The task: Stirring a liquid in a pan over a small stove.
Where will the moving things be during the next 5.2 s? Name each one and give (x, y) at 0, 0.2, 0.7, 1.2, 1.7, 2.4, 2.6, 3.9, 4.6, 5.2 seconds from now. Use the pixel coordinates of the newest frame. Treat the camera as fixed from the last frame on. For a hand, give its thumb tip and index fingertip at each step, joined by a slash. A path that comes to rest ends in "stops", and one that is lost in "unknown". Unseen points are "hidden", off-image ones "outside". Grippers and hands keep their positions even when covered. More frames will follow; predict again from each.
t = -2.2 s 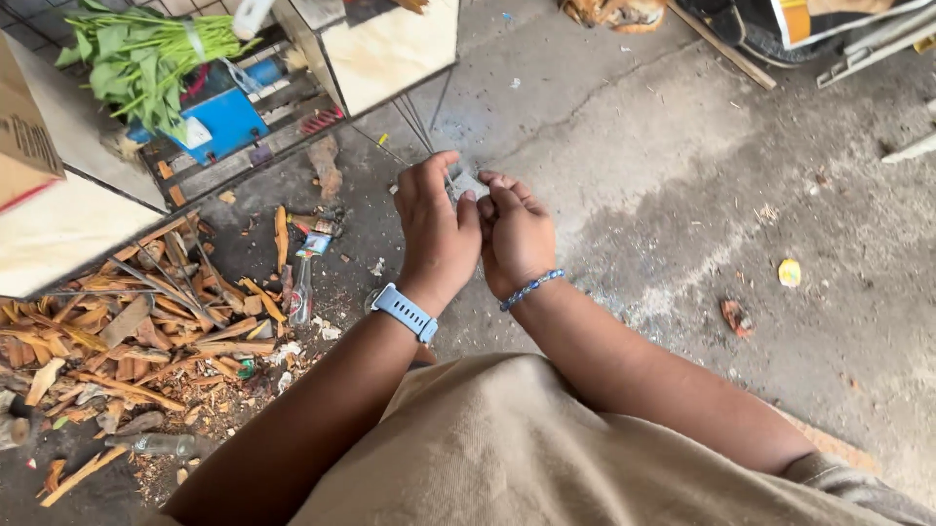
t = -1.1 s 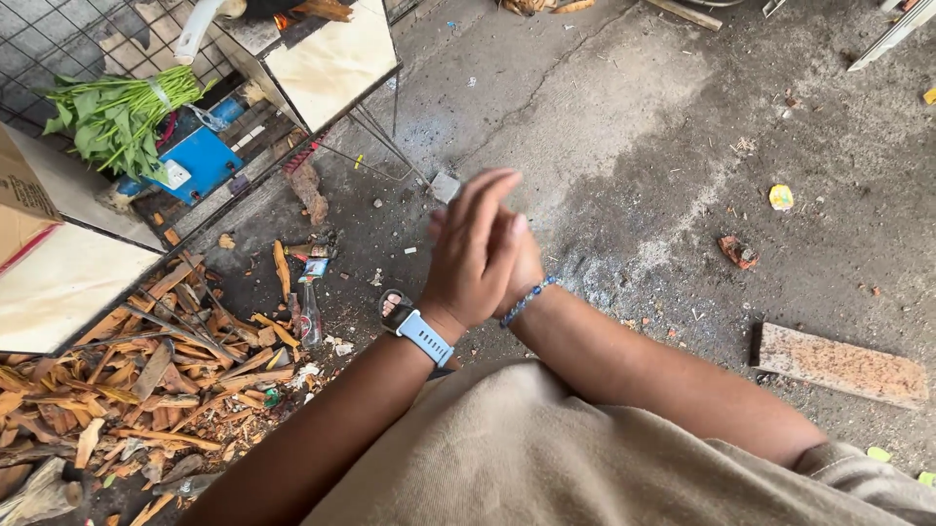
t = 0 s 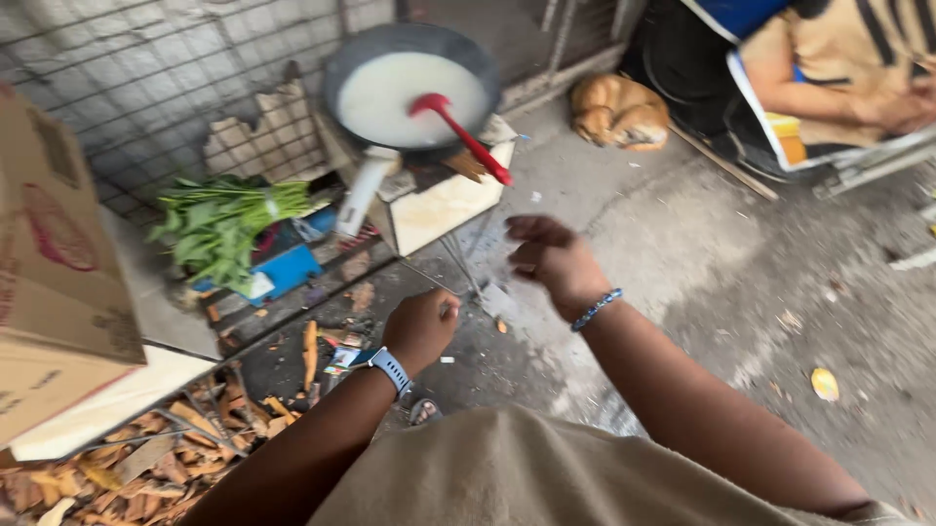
red plastic ladle: (458, 131) (458, 131) (456, 120) (457, 76) (461, 51) (470, 55) (465, 52) (468, 60) (450, 69) (466, 63)
left hand: (455, 311)/(455, 305) (441, 258)/(439, 245) (416, 192)/(406, 176) (382, 179)/(360, 164) (380, 195)/(342, 181) (381, 206)/(352, 214) (386, 198)/(354, 213) stops
right hand: (517, 256)/(507, 228) (503, 192)/(509, 169) (488, 180)/(507, 137) (499, 102)/(491, 110) (508, 82)/(486, 69) (502, 99)/(495, 86) (500, 112)/(492, 87) (484, 131)/(493, 112) (485, 101)/(486, 109) (503, 95)/(499, 96)

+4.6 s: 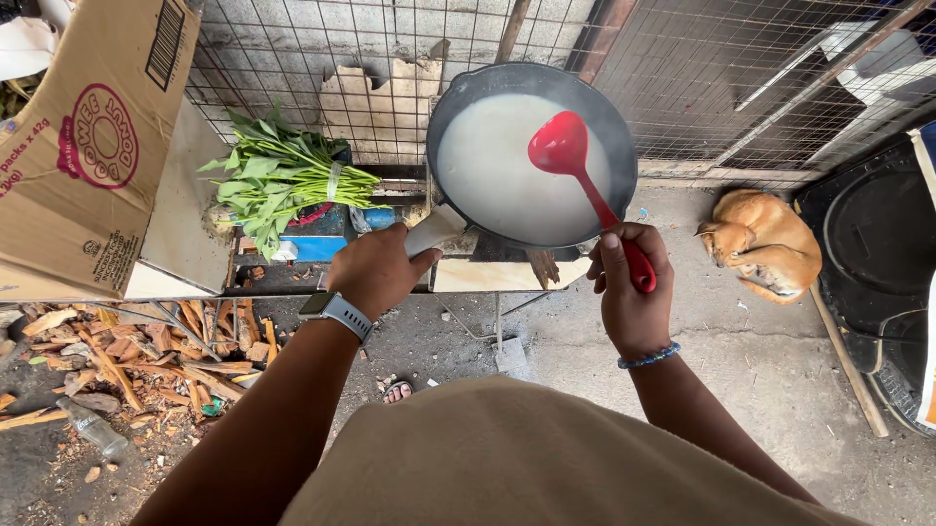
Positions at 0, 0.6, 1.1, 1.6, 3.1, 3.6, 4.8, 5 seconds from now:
red plastic ladle: (589, 190) (613, 195) (624, 176) (620, 192) (632, 152) (592, 147) (573, 263) (577, 278)
right hand: (609, 236)/(605, 243) (633, 246)/(629, 239) (618, 225)/(632, 201) (617, 236)/(629, 207) (664, 180)/(661, 163) (592, 185)/(587, 154) (618, 339)/(583, 292) (622, 346)/(584, 305)

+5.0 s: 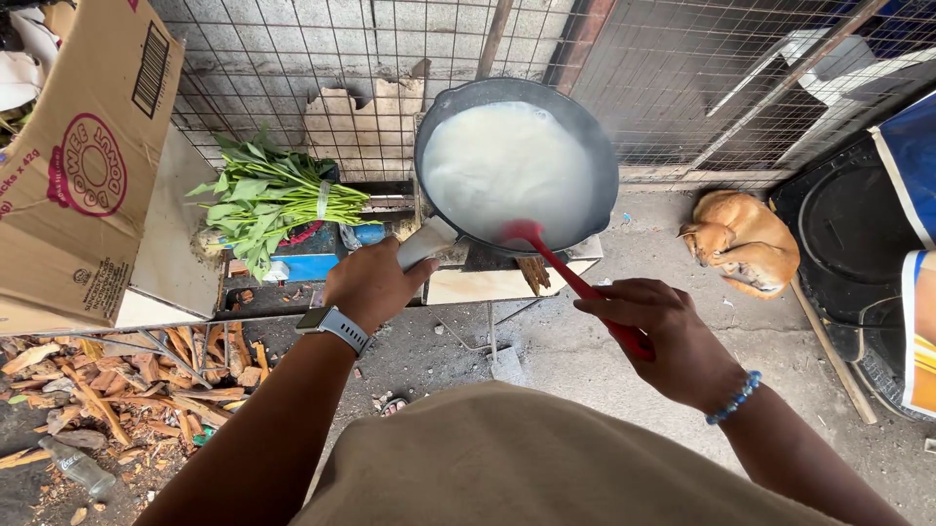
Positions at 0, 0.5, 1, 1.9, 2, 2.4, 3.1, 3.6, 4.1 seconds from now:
red plastic ladle: (567, 275) (524, 231) (516, 164) (574, 233) (581, 244) (604, 268) (592, 190) (548, 158) (565, 168)
right hand: (615, 337)/(576, 299) (559, 289)/(533, 261) (547, 216)/(521, 192) (619, 294)/(587, 261) (628, 305)/(596, 272) (659, 330)/(617, 291) (636, 243)/(605, 214) (588, 212)/(552, 181) (606, 226)/(572, 195)

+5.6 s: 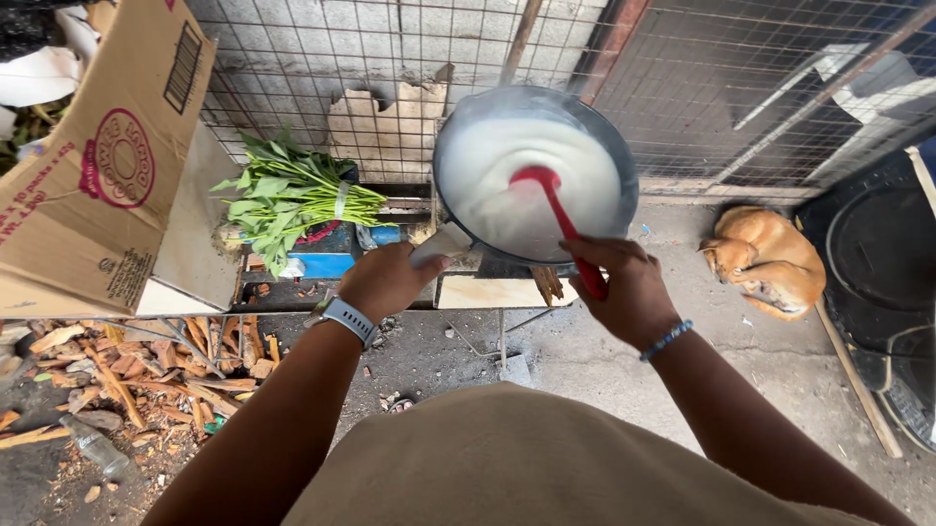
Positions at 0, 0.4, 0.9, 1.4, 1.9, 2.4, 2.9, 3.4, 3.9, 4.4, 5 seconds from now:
red plastic ladle: (563, 219) (546, 171) (535, 159) (537, 219) (578, 272) (579, 255) (594, 189) (631, 182) (619, 211) (607, 219) (603, 213)
right hand: (572, 279)/(565, 251) (553, 227)/(548, 194) (535, 209)/(530, 181) (551, 282)/(543, 252) (587, 333)/(581, 297) (625, 242)/(594, 248) (656, 194)/(631, 195) (687, 219)/(673, 207) (639, 277)/(649, 252) (623, 292)/(635, 262) (617, 290)/(630, 258)

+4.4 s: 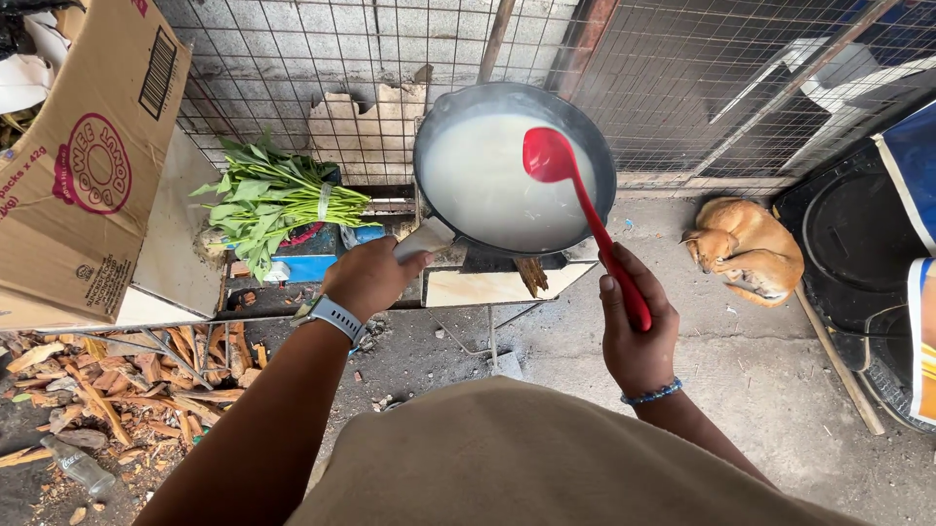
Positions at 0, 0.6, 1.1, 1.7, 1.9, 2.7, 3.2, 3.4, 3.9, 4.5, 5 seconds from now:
red plastic ladle: (586, 209) (581, 203) (532, 204) (469, 185) (481, 186) (471, 180) (467, 180) (465, 179) (466, 180) (468, 175) (489, 196)
split stick of firewood: (531, 273) (531, 273) (531, 273) (531, 273) (531, 273) (544, 277) (568, 283) (550, 279) (544, 272) (540, 270) (535, 263)
left hand: (432, 256)/(395, 266) (429, 255)/(394, 257) (540, 241)/(550, 274) (476, 243)/(488, 252) (472, 249)/(461, 261) (454, 255)/(426, 243) (449, 253)/(421, 241) (448, 253)/(419, 239) (449, 255)/(419, 241) (456, 250)/(428, 240) (486, 243)/(483, 255)
right hand: (604, 280)/(616, 250) (598, 279)/(610, 247) (532, 298)/(525, 276) (561, 312)/(563, 285) (555, 310)/(552, 312) (554, 283)/(548, 287) (592, 299)/(585, 304) (564, 287)/(560, 292) (553, 277)/(551, 288) (558, 285)/(553, 288) (529, 270)/(508, 285)

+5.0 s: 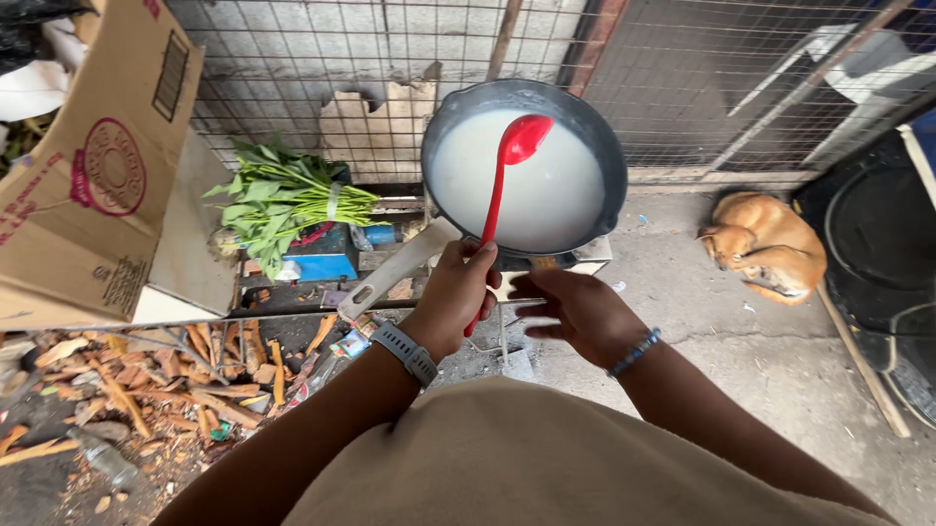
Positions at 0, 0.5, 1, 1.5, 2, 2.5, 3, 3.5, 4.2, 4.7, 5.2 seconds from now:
red plastic ladle: (496, 197) (514, 194) (519, 194) (526, 188) (532, 182) (533, 183) stops
left hand: (492, 245)/(490, 257) (501, 247)/(513, 253) (510, 259)/(508, 260) (506, 257)/(515, 257) (504, 259)/(516, 256) (506, 256)/(517, 258) (502, 257)/(510, 268) (502, 258)/(511, 266) (506, 260)/(508, 263) (511, 263)/(503, 257) (511, 264)/(503, 257)
right hand: (536, 272)/(516, 287) (514, 239)/(492, 253) (519, 242)/(488, 246) (515, 241)/(490, 248) (511, 240)/(495, 247) (513, 238)/(496, 245) (510, 240)/(490, 245) (510, 241)/(491, 247) (511, 241)/(486, 245) stops

